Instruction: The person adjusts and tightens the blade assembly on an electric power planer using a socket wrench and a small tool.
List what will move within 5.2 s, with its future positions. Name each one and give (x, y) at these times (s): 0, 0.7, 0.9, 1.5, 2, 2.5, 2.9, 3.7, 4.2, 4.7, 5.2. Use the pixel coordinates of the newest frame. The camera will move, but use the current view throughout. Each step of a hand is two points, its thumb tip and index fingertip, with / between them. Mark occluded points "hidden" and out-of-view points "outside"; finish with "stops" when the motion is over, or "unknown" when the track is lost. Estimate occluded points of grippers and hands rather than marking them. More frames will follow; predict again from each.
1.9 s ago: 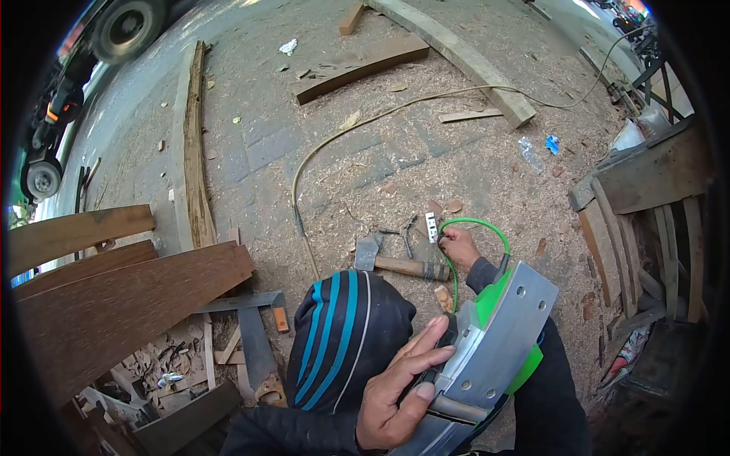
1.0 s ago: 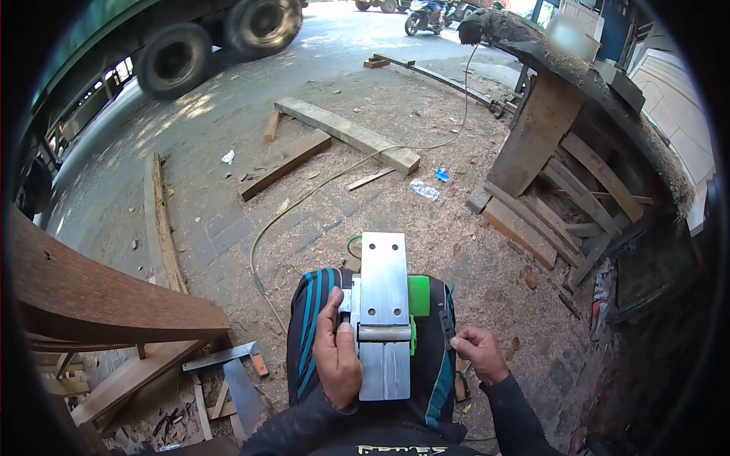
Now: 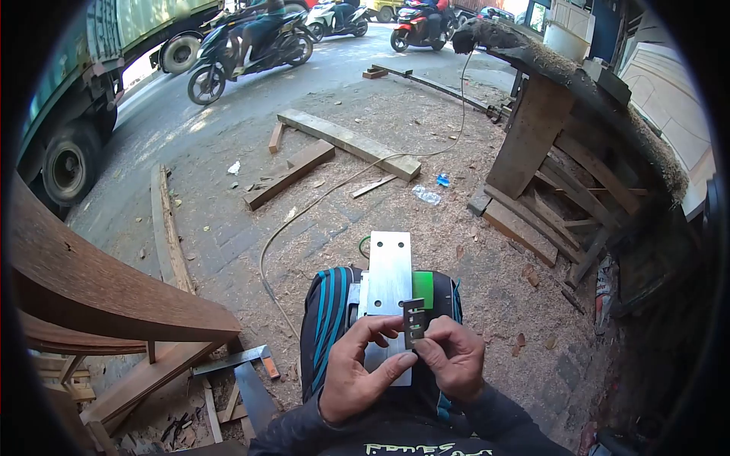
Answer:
slotted metal planer blade: (414, 321) (398, 343) (399, 347) (452, 316) (445, 317) (448, 346) (441, 356) hidden hidden hidden hidden
left hand: (411, 360)/(399, 321) (370, 348)/(378, 340) (371, 355)/(378, 342) (353, 323)/(345, 291) (354, 301)/(354, 286) (352, 314)/(353, 286) stops
right hand: (417, 345)/(420, 345) (411, 349)/(408, 340) (417, 350)/(409, 338) (458, 327)/(464, 322) (451, 326)/(458, 320) (462, 353)/(465, 351) (454, 354)/(459, 350) (387, 328)/(392, 320) (384, 328)/(380, 317) stops

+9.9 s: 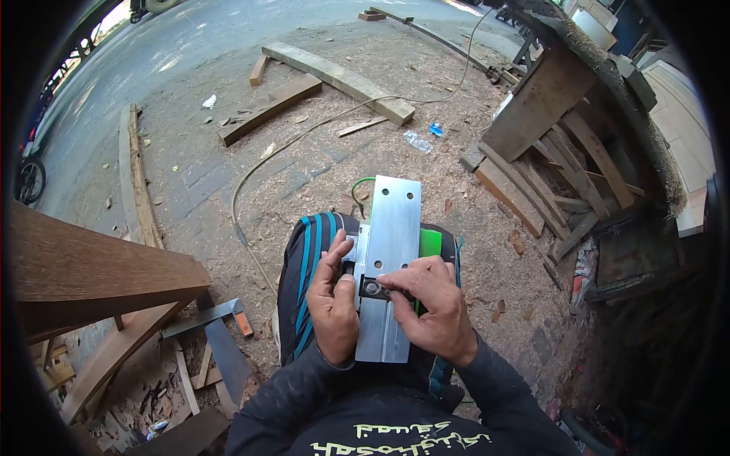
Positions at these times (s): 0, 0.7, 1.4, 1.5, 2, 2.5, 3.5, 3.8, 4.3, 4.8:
small blade clamp bolt: (387, 290) (384, 285) (385, 291) (387, 292) (387, 292) (378, 289) (382, 287) (384, 286) (403, 276) hidden
right hand: (389, 300)/(385, 278) (388, 293)/(382, 273) (385, 297)/(381, 281) (386, 300)/(383, 283) (390, 297)/(385, 280) (385, 298)/(387, 275) (389, 297)/(384, 274) (397, 294)/(385, 273) (403, 288)/(398, 266) (487, 294)/(488, 286)

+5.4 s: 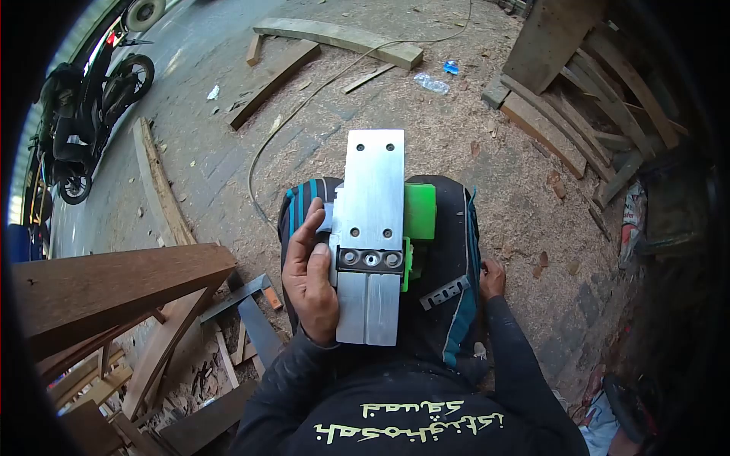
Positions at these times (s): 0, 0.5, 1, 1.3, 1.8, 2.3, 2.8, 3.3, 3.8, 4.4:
slotted metal planer blade: (444, 293) (444, 293) (444, 293) (444, 293) (444, 293) (444, 293) (444, 293) (465, 279) (428, 281) (389, 262)
right hand: (480, 269)/(479, 262) (479, 239)/(482, 227) (413, 259)/(402, 249) (412, 259)/(401, 248) (412, 253)/(401, 243) (454, 269)/(448, 255) (457, 297)/(459, 274) (478, 292)/(475, 285) (447, 305)/(445, 293) (423, 272)/(402, 265)

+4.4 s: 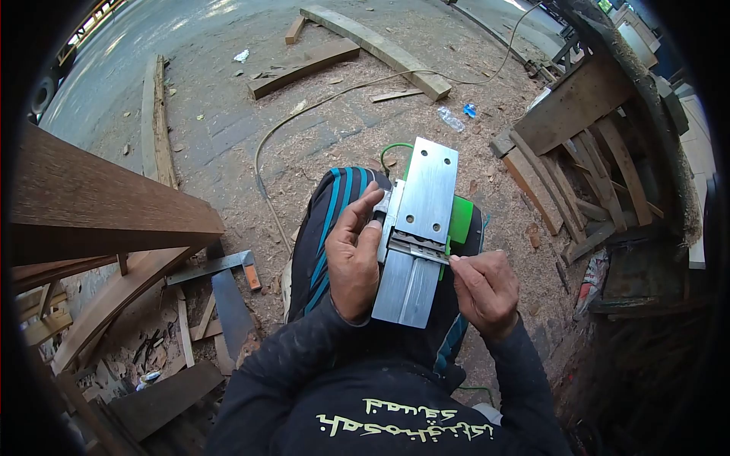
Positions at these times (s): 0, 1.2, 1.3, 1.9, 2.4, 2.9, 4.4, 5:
slotted metal planer blade: (430, 255) (412, 250) (413, 250) (413, 253) (413, 252) (414, 253) (419, 261) (415, 260)
left hand: (375, 224)/(378, 192) (390, 238)/(383, 192) (390, 238)/(382, 192) (397, 253)/(383, 185) (393, 249)/(379, 186) unknown
right hand: (459, 269)/(455, 257) (449, 270)/(437, 249) (449, 271)/(438, 250) (448, 275)/(439, 252) (449, 276)/(440, 254) (450, 278)/(441, 256) (450, 280)/(444, 265) (439, 264)/(445, 261)

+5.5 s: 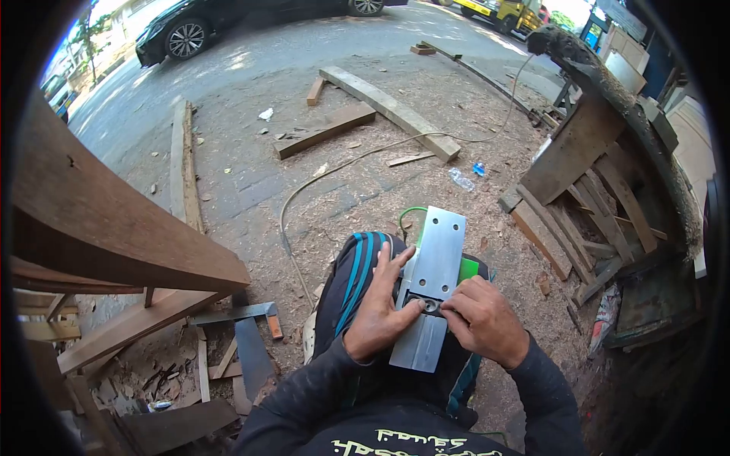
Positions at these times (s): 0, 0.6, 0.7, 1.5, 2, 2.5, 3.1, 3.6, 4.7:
right hand: (446, 315)/(452, 310) (449, 316)/(449, 311) (449, 315)/(450, 310) (447, 316)/(450, 313) (447, 313)/(453, 309) (446, 313)/(450, 311) (447, 314)/(452, 309) (453, 312)/(452, 308) (424, 308)/(417, 302)

